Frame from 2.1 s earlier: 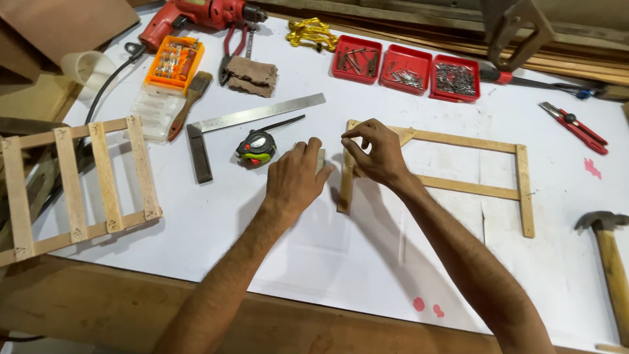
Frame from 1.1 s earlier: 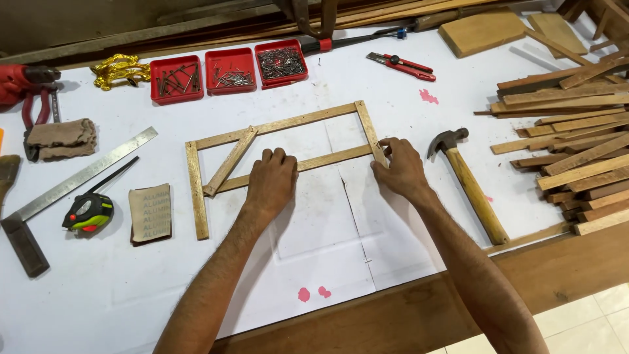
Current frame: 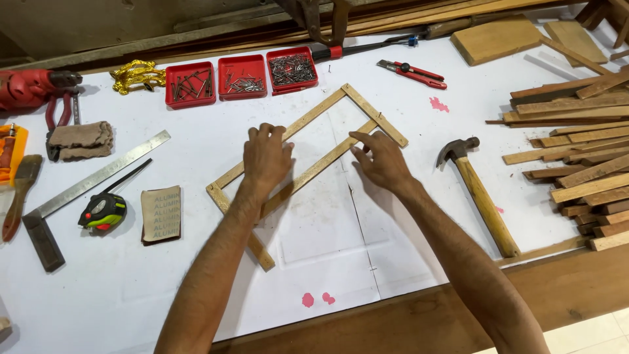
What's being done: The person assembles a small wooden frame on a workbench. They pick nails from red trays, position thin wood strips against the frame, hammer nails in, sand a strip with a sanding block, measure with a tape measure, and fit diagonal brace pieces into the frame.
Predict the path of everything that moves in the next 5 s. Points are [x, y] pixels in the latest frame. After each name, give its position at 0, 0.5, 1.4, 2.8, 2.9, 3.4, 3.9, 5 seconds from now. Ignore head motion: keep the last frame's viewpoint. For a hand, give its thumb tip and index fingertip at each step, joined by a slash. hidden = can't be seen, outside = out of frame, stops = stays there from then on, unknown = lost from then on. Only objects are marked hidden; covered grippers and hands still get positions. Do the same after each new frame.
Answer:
wooden frame with diagonal brace: [307, 164] [314, 168] [362, 157] [366, 154] stops
folded maroon sandpaper with beige backing: [161, 214] [161, 214] [161, 214] [159, 212] [163, 213] [201, 193] [360, 132] [390, 152]
left hand: [293, 148]/[283, 132] [283, 152]/[272, 141] [339, 160]/[324, 147] [178, 223]/[141, 211] [182, 222]/[146, 214] [207, 201]/[206, 195] [345, 138]/[351, 128] [371, 159]/[386, 142]
right hand: [353, 152]/[351, 137] [338, 157]/[340, 146] [370, 142]/[380, 127] [175, 212]/[178, 186] [177, 214]/[176, 184] [215, 197]/[221, 179] [371, 138]/[367, 126] [397, 154]/[386, 137]

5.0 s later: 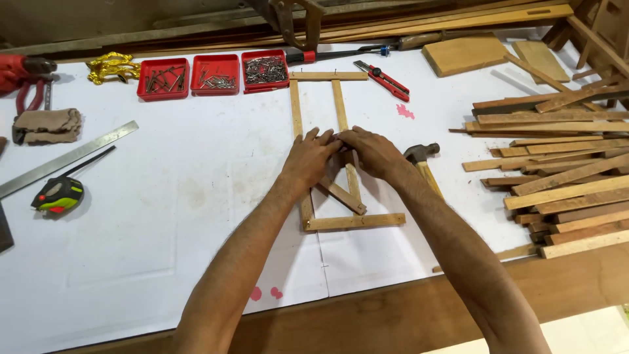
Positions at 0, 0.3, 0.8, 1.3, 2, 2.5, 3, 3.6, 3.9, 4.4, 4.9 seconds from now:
folded maroon sandpaper with beige backing: [340, 149] [336, 161] [333, 125] [337, 145] [330, 120] [334, 127] [336, 152] [331, 113] [341, 153] [338, 119] [333, 113]
left hand: [324, 157]/[339, 141] [321, 175]/[333, 160] [318, 142]/[326, 129] [318, 163]/[332, 146] [315, 137]/[328, 120] [319, 144]/[333, 129] [319, 174]/[332, 155] [320, 129]/[331, 113] [324, 179]/[337, 158] [318, 138]/[331, 122] [315, 133]/[329, 116]
right hand: [349, 152]/[340, 136] [353, 167]/[339, 153] [345, 138]/[335, 126] [349, 158]/[341, 143] [342, 135]/[336, 119] [345, 143]/[340, 127] [352, 168]/[342, 151] [341, 127]/[336, 112] [354, 171]/[347, 154] [348, 137]/[341, 119] [345, 130]/[338, 114]

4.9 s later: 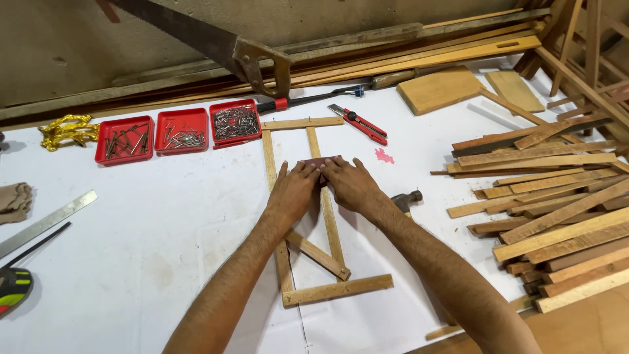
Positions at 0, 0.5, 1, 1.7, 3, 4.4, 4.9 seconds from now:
wooden frame with diagonal brace: [306, 206] [306, 206] [306, 206] [306, 206] [304, 210] [193, 243] [189, 245]
folded maroon sandpaper with beige backing: [320, 168] [327, 207] [311, 154] [410, 163] [399, 170] stops
left hand: [302, 189]/[316, 170] [309, 234]/[323, 211] [304, 166]/[311, 164] [399, 168]/[409, 160] [277, 212]/[270, 208] [212, 214]/[209, 201] [224, 205]/[223, 202]
right hand: [333, 184]/[326, 167] [345, 228]/[333, 208] [321, 169]/[318, 154] [428, 170]/[412, 159] [321, 205]/[330, 174] [280, 197]/[290, 186] [278, 201]/[284, 190]

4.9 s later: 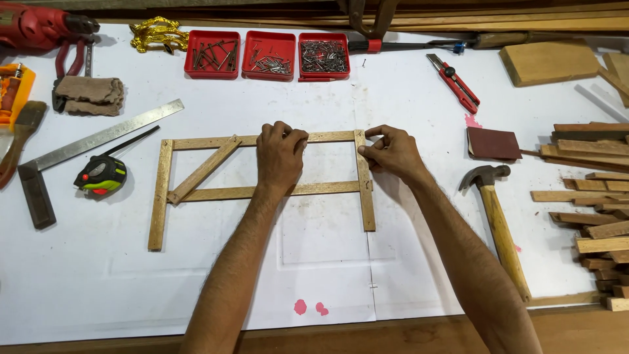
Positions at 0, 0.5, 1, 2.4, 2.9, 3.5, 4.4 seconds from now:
wooden frame with diagonal brace: [263, 174] [265, 174] [268, 169] [291, 141] stops
left hand: [305, 141]/[305, 138] [305, 142]/[304, 140] [313, 142]/[312, 136] [597, 175]/[592, 165] [576, 179]/[578, 157] [609, 188]/[601, 175] outside/[617, 127]
right hand: [361, 148]/[367, 138] [360, 150]/[364, 140] [376, 150]/[381, 138] outside [616, 207]/outside [619, 209]/outside [623, 210]/outside

